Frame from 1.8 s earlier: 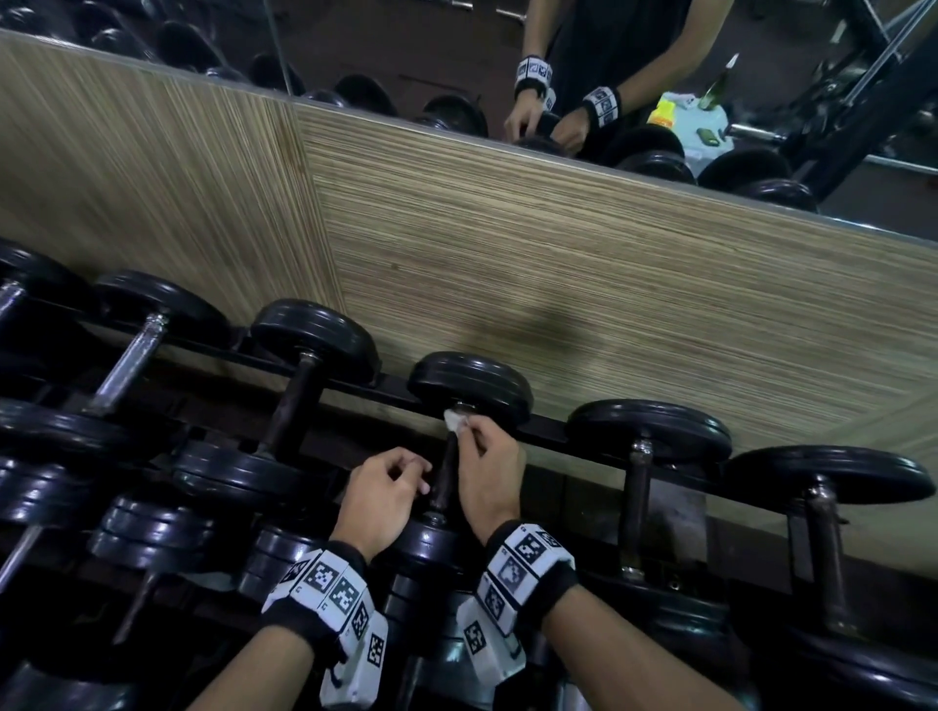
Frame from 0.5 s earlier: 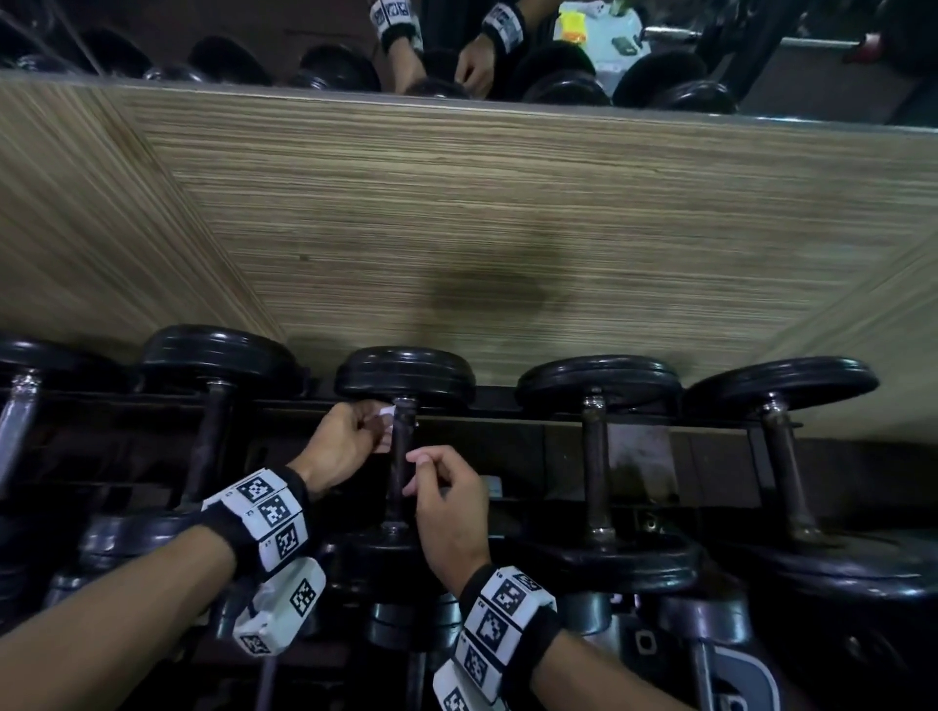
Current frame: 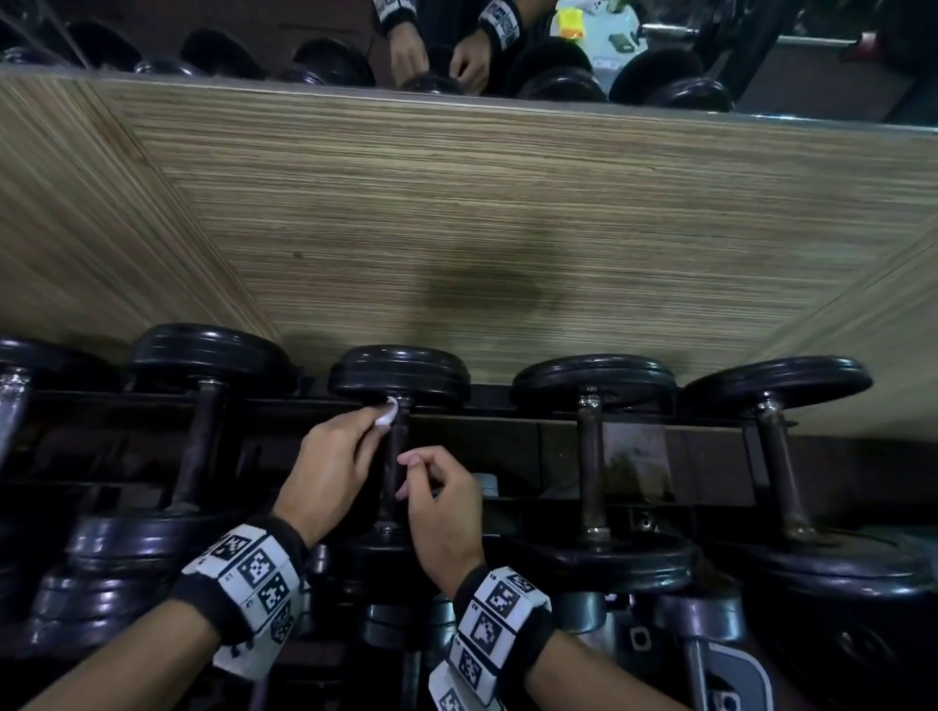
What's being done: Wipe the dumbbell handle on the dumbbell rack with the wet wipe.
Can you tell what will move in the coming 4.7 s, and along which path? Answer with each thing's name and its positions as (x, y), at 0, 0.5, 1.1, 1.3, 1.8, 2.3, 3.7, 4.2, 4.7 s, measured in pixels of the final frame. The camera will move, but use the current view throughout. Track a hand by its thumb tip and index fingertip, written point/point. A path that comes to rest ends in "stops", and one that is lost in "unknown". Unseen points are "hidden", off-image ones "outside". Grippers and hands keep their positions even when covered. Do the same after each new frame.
white wet wipe: (387, 416) (381, 417) (391, 415) (367, 412) (377, 415) (411, 436) (421, 454) (417, 456) (415, 470)
left hand: (385, 425)/(397, 402) (381, 421)/(396, 425) (385, 431)/(399, 405) (356, 418)/(363, 408) (373, 413)/(386, 411) (405, 451)/(413, 438) (143, 459)/(155, 456) stops
right hand: (414, 458)/(397, 462) (414, 459)/(396, 462) (411, 461)/(395, 464) (412, 463)/(396, 466) (412, 461)/(396, 466) (410, 448)/(428, 412) (424, 450)/(413, 455) (414, 452)/(401, 462) (413, 472)/(400, 483)

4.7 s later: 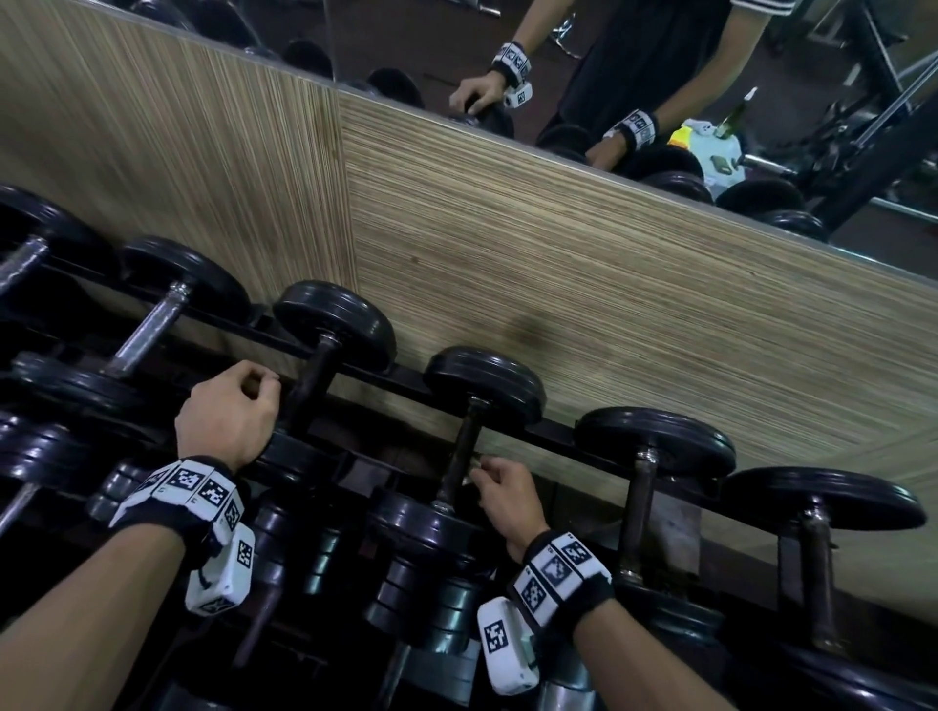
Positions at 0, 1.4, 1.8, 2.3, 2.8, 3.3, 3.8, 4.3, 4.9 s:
white wet wipe: (473, 468) (475, 469) (493, 427) (488, 446) (454, 494) (462, 470) (463, 428) (472, 411) (447, 472)
left hand: (271, 378)/(277, 382) (268, 379)/(274, 384) (266, 379)/(273, 386) (264, 380)/(273, 388) (265, 380)/(273, 390) (265, 382)/(273, 392) (263, 383)/(270, 396) (263, 383)/(272, 395) (453, 483)/(448, 447)
right hand: (470, 470)/(457, 475) (473, 461)/(466, 471) (494, 422)/(490, 422) (492, 444)/(484, 444) (449, 484)/(451, 488) (462, 467)/(455, 464) (462, 426)/(460, 425) (476, 409)/(470, 403) (453, 480)/(447, 473)

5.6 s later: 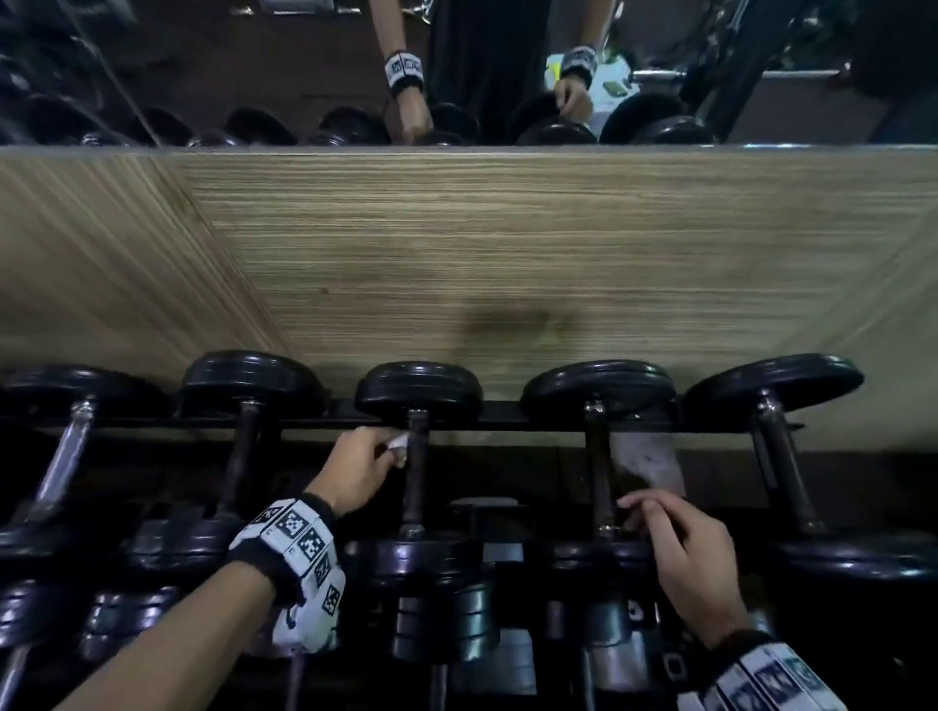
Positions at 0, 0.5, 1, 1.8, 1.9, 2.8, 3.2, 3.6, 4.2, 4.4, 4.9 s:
white wet wipe: (397, 447) (401, 430) (398, 483) (408, 445) (410, 441) (401, 436) (413, 443) (412, 452) (398, 491) (408, 486) (396, 511)
left hand: (403, 452)/(408, 463) (396, 432)/(398, 448) (408, 483)/(413, 479) (401, 485)/(409, 486) (397, 452)/(411, 442) (397, 439)/(413, 431) (402, 449)/(425, 440) (405, 455)/(426, 449) (402, 491)/(416, 493) (418, 485)/(424, 493) (406, 512)/(411, 518)
right hand: (645, 506)/(620, 507) (666, 504)/(634, 508) stops

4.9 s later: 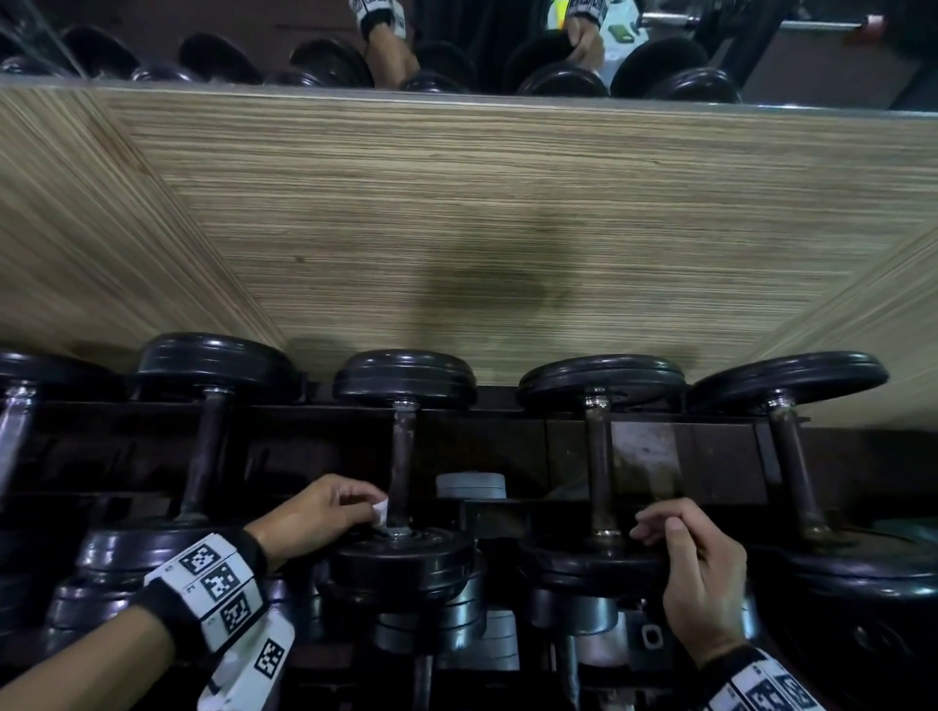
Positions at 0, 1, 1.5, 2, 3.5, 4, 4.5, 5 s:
white wet wipe: (380, 512) (369, 509) outside hidden hidden hidden (227, 493) (206, 496)
left hand: (391, 512)/(396, 519) (352, 515)/(377, 514) outside unknown
right hand: (674, 520)/(639, 525) (664, 515)/(641, 526) outside/(369, 694) unknown

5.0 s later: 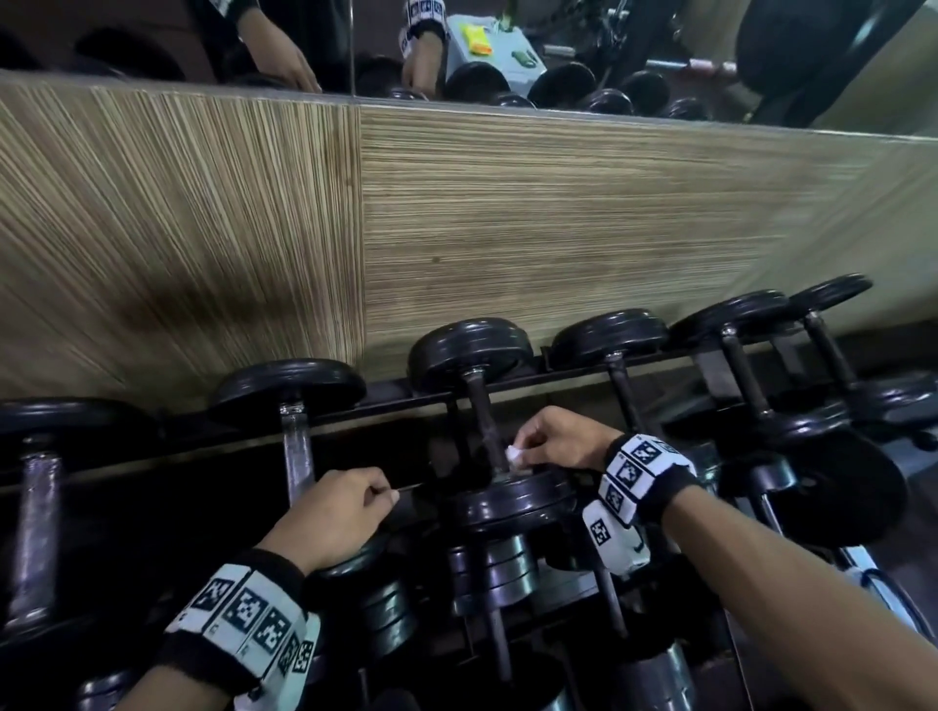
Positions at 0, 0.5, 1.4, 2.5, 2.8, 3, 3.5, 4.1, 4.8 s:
white wet wipe: (514, 456) (496, 467) (498, 467) (490, 470) (514, 459) (521, 450) (457, 455) (479, 467) (477, 465)
left hand: (397, 489)/(391, 506) (396, 485)/(394, 501) (398, 487)/(396, 502) (397, 487)/(396, 503) (397, 485)/(398, 500) (457, 470)/(461, 465) (448, 458)/(455, 455) (480, 470)/(487, 469) (479, 466)/(489, 472)
right hand: (512, 464)/(515, 467) (502, 468)/(498, 474) (502, 466)/(501, 467) (496, 466)/(494, 465) (520, 459)/(519, 457) (526, 445)/(529, 445) (525, 428)/(511, 436) (538, 428)/(523, 433) (538, 427)/(523, 433)

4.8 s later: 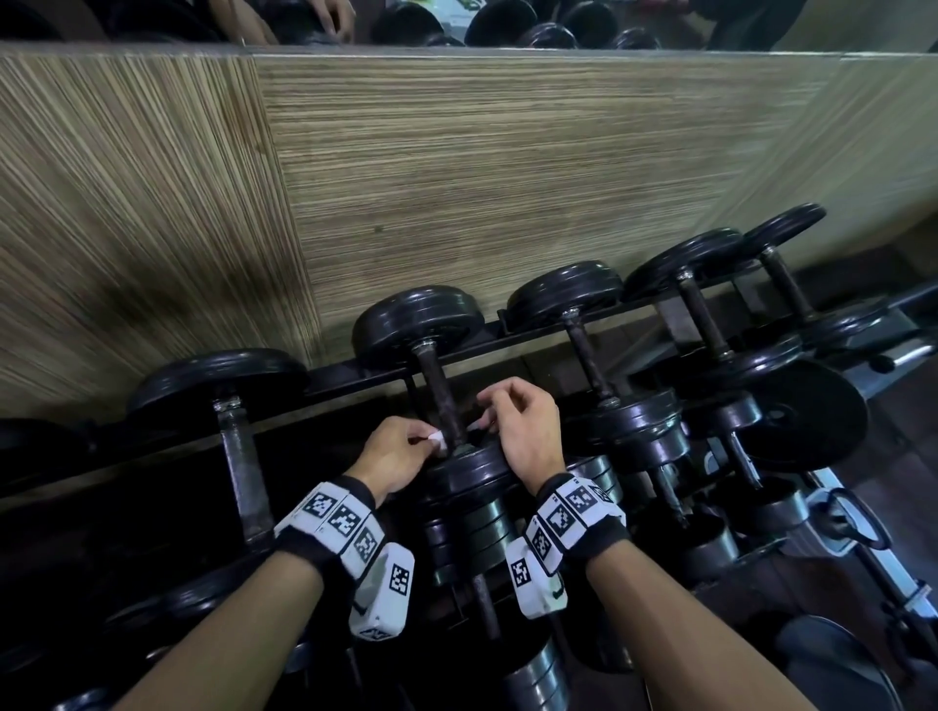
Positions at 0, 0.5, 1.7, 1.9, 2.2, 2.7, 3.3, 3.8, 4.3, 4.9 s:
white wet wipe: (437, 440) (465, 431) (430, 357) (414, 366) (413, 374) (429, 347) (414, 368) (451, 370) (406, 405) (382, 426)
left hand: (439, 440)/(450, 445) (454, 427)/(466, 426) (423, 364)/(433, 350) (403, 372)/(414, 368) (407, 362)/(413, 361) (430, 352)/(436, 344) (407, 363)/(411, 362) (444, 366)/(451, 355) (396, 416)/(400, 386) (386, 412)/(390, 401)
right hand: (494, 395)/(479, 402) (494, 398)/(480, 404) (498, 395)/(485, 400) (498, 397)/(483, 401) (497, 396)/(483, 401) (500, 395)/(485, 398) (500, 396)/(485, 399) (476, 383)/(472, 376) (423, 397)/(421, 397) (404, 409)/(389, 406)

